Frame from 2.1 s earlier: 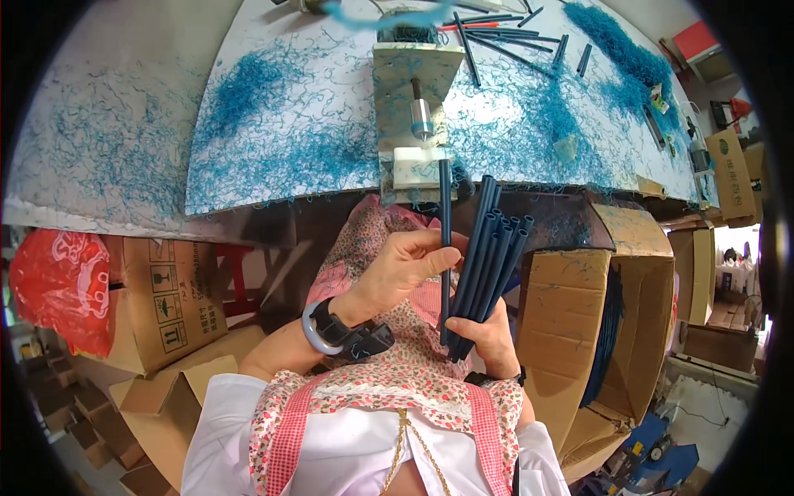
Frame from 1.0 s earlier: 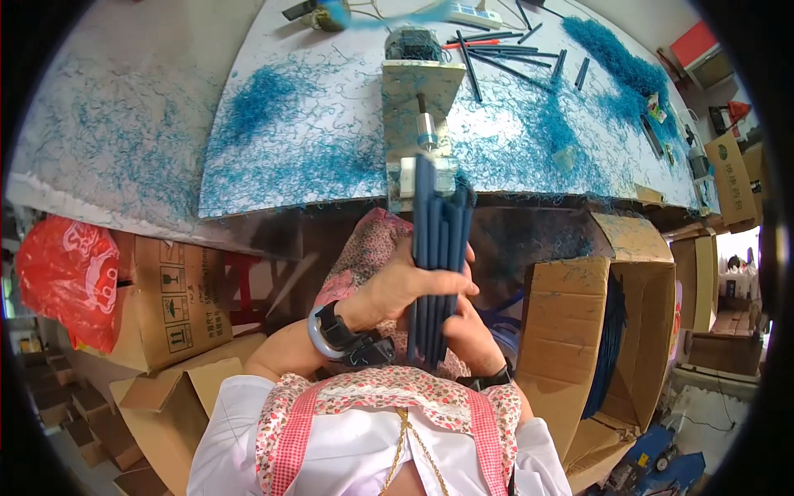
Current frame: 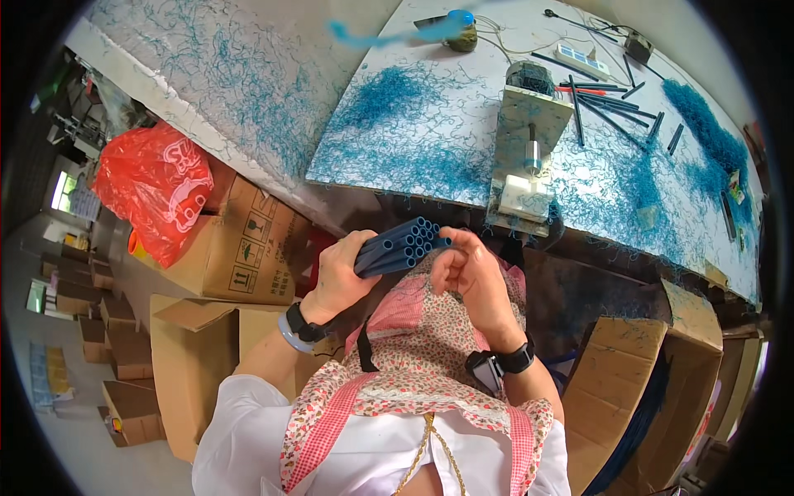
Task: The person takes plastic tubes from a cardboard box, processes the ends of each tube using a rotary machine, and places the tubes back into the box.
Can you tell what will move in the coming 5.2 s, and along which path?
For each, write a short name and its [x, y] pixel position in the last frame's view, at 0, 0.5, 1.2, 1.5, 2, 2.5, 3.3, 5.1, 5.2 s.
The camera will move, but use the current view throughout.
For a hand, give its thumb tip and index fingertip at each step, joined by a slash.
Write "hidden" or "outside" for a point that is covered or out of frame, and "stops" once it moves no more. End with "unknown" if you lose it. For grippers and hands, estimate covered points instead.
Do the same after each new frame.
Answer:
bundle of dark blue plastic tubes: [399, 248] [206, 349] [257, 366] hidden hidden hidden hidden hidden hidden
left hand: [378, 261]/[374, 233] [222, 323]/[209, 305] [270, 379]/[270, 369] [278, 338]/[285, 340] [214, 333]/[214, 333] [439, 286]/[433, 285] [423, 301]/[419, 298] [486, 228]/[488, 224] [486, 224]/[488, 218]
right hand: [475, 238]/[439, 238] [411, 245]/[396, 244] [392, 284]/[388, 283] [409, 285]/[405, 284] [521, 308]/[517, 298] [660, 411]/[657, 408] [577, 370]/[572, 378] [484, 268]/[485, 260] [490, 265]/[490, 258]

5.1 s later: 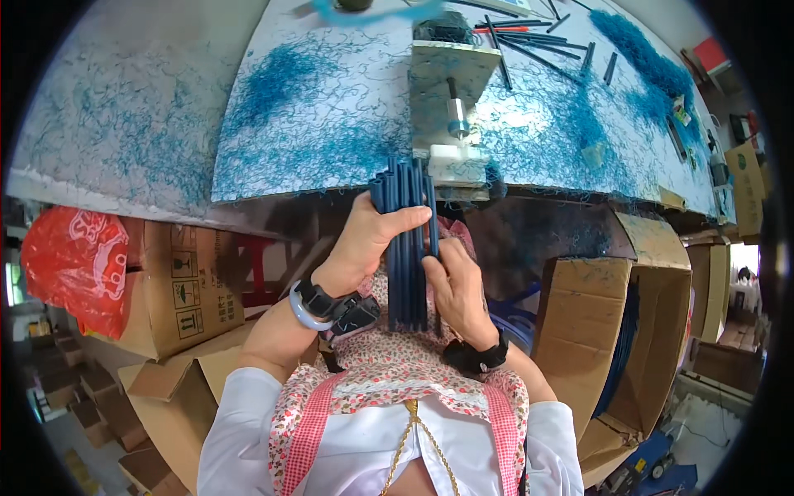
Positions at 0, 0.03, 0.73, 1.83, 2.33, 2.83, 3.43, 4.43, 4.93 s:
bundle of dark blue plastic tubes: [406, 242] [404, 237] [410, 260] [418, 259] [427, 227] [429, 244] [438, 220] [441, 224] [432, 242]
left hand: [424, 212]/[425, 204] [423, 207]/[423, 197] [429, 244]/[434, 231] [439, 254]/[439, 239] [453, 220]/[452, 208] [455, 240]/[455, 225] [456, 212]/[455, 204] [453, 219]/[453, 210] [446, 235]/[443, 219]
right hand: [430, 253]/[429, 242] [436, 249]/[434, 238] [469, 216]/[452, 225] [462, 241]/[453, 231] [454, 251]/[451, 236] [462, 252]/[467, 230] [452, 260]/[453, 244] [452, 259]/[453, 236] [460, 247]/[463, 226]

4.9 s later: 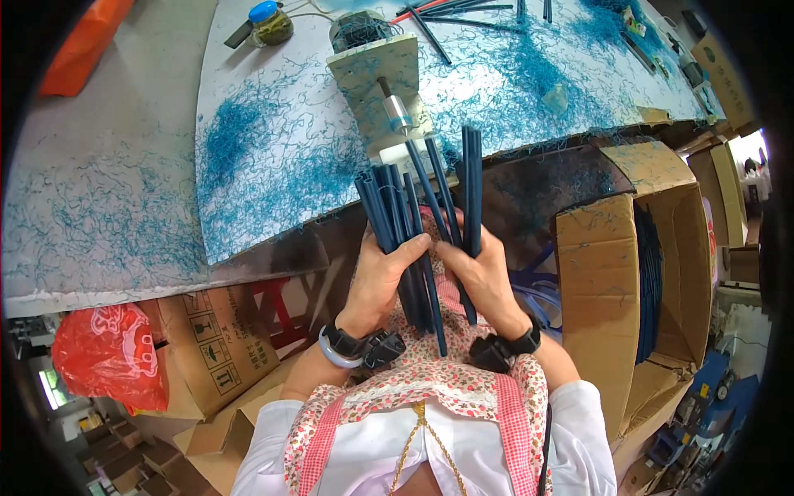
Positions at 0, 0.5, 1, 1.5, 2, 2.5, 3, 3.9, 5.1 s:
bundle of dark blue plastic tubes: [411, 246] [418, 226] [420, 238] [423, 225] [428, 236] [425, 231] [437, 223] [458, 215] [466, 220]
left hand: [421, 235]/[416, 219] [423, 212]/[421, 205] [417, 223]/[419, 215] [419, 209]/[420, 201] [420, 227]/[423, 215] [417, 206]/[420, 198] [430, 193]/[431, 191] [435, 191]/[439, 195] [435, 186]/[442, 196]
right hand: [439, 242]/[437, 220] [436, 256]/[432, 225] [440, 249]/[434, 226] [437, 258]/[430, 229] [442, 248]/[437, 220] [437, 265]/[434, 254] [445, 261]/[444, 251] [447, 264]/[445, 235] [447, 272]/[447, 260]

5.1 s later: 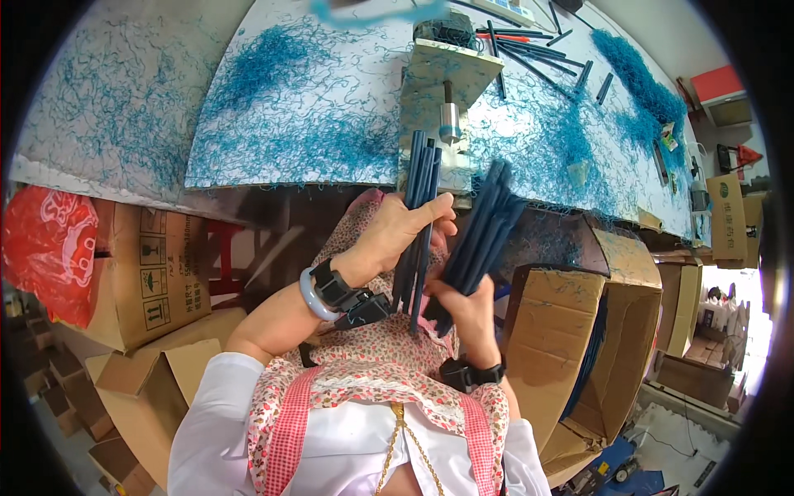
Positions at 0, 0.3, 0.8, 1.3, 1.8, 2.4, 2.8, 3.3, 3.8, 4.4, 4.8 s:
bundle of dark blue plastic tubes: [466, 242] [468, 240] [466, 249] [457, 248] [453, 253] [471, 248] [470, 244] [454, 251] [469, 241] [478, 259] [464, 267]
left hand: [454, 200]/[452, 211] [455, 198]/[455, 212] [452, 207]/[454, 221] [453, 203]/[462, 216] [460, 212]/[471, 223] [457, 200]/[457, 217] [458, 199]/[457, 218] [455, 182]/[469, 204] [451, 187]/[452, 207] [452, 201]/[459, 221] [439, 198]/[448, 210]
right hand: [430, 282]/[432, 271] [438, 286]/[440, 279] [434, 298]/[437, 273] [426, 299]/[442, 266] [420, 306]/[431, 273] [440, 291]/[448, 257] [437, 291]/[449, 249] [419, 306]/[430, 274] [438, 291]/[446, 259] [443, 310]/[451, 275] [452, 328]/[463, 291]

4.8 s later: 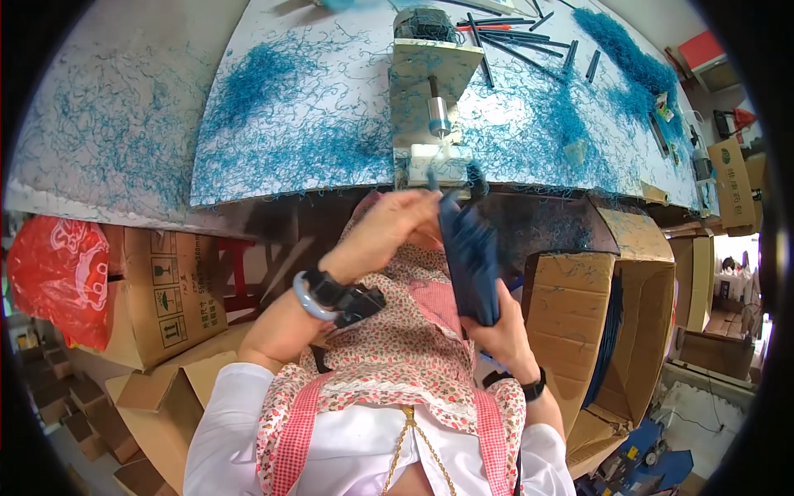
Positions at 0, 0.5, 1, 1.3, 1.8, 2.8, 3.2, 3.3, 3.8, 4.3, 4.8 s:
bundle of dark blue plastic tubes: [471, 260] [425, 317] [406, 256] [413, 231] [385, 257] [414, 234] [404, 264] [399, 263] [396, 238] [415, 253] [427, 247]
left hand: [438, 193]/[449, 204] [426, 351]/[437, 328] [437, 251]/[442, 231] [436, 224]/[437, 209] [407, 234]/[408, 216] [435, 214]/[432, 202] [419, 254]/[422, 236] [421, 255]/[421, 236] [419, 225]/[413, 204] [442, 237]/[440, 220] [446, 243]/[448, 223]
right hand: [465, 323]/[473, 284] [448, 305]/[428, 285] [454, 228]/[460, 198] [429, 257]/[431, 246] [452, 233]/[433, 229] [447, 247]/[439, 241] [450, 235]/[438, 226] [450, 234]/[437, 225] [439, 242]/[431, 230] [450, 243]/[452, 217] [468, 233]/[462, 218]

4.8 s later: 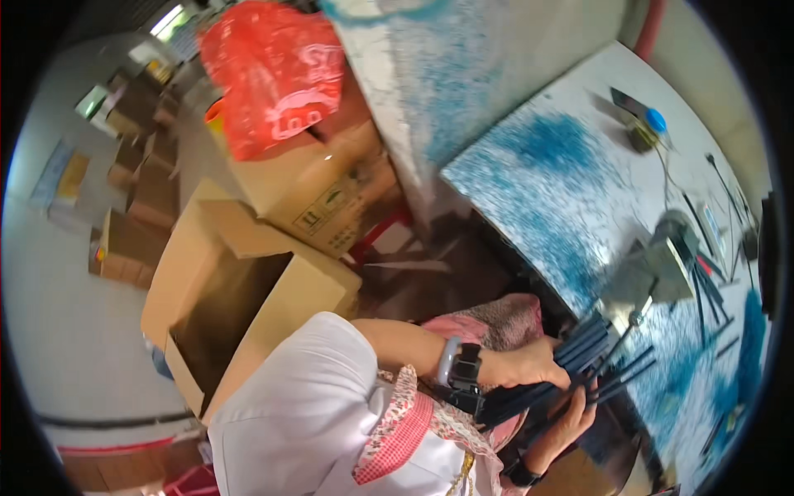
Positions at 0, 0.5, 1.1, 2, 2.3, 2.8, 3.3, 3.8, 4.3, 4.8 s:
bundle of dark blue plastic tubes: [552, 370] [563, 355] [548, 359] [565, 353] [557, 368] [551, 362] [572, 362] [554, 373] [572, 373] [569, 373]
left hand: [573, 380]/[581, 369] [590, 359]/[590, 353] [564, 363]/[567, 356] [586, 351]/[585, 349] [577, 366]/[578, 366] [571, 361]/[574, 355] [597, 352]/[596, 348] [563, 371]/[569, 364] [591, 358]/[598, 349] [593, 354]/[591, 353]
right hand: [579, 384]/[583, 371] [546, 392]/[558, 380] [547, 394]/[554, 380] [547, 387]/[561, 370] [556, 387]/[574, 369] [553, 385]/[565, 366] [551, 389]/[560, 376] [556, 387]/[563, 376] [548, 398]/[559, 383] [544, 393]/[561, 376]

